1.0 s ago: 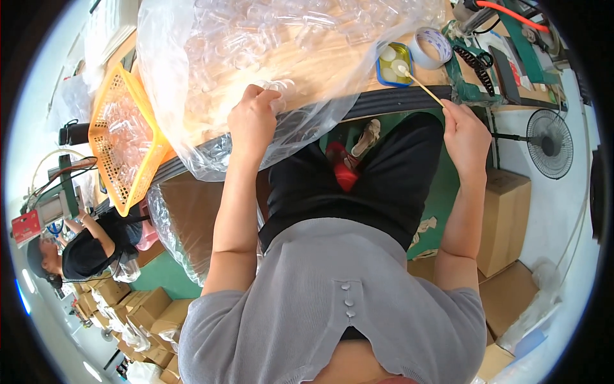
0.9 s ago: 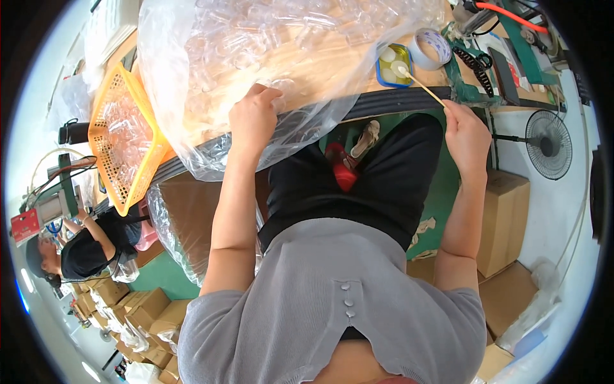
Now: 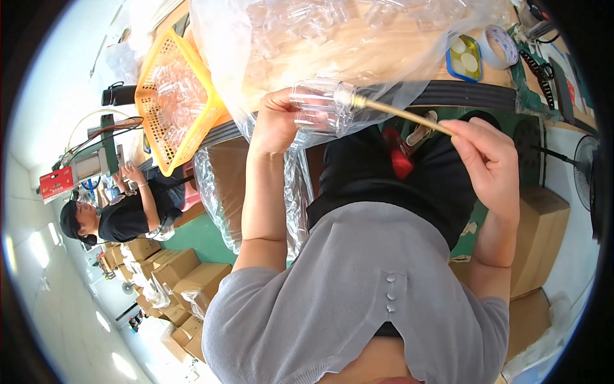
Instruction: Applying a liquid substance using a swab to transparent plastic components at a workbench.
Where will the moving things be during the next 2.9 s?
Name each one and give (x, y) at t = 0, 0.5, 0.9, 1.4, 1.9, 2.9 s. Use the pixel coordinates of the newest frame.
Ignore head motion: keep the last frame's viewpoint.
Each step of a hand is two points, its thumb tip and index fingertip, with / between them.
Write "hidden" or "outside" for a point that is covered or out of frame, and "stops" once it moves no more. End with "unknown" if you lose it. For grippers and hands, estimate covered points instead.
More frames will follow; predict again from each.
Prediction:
wooden-handled cotton swab: (403, 114) (400, 114) (394, 124) (387, 130) (400, 118) (437, 124)
bunch of clear plastic tubes: (323, 108) (319, 105) (312, 103) (295, 102) (238, 94) hidden
left hand: (319, 113)/(319, 100) (314, 117)/(307, 104) (308, 117)/(302, 100) (292, 114)/(287, 99) (237, 94)/(234, 83) (296, 39)/(295, 32)
right hand: (458, 138)/(448, 124) (453, 141)/(445, 128) (450, 153)/(442, 137) (444, 152)/(436, 138) (454, 149)/(447, 138) (471, 159)/(466, 148)

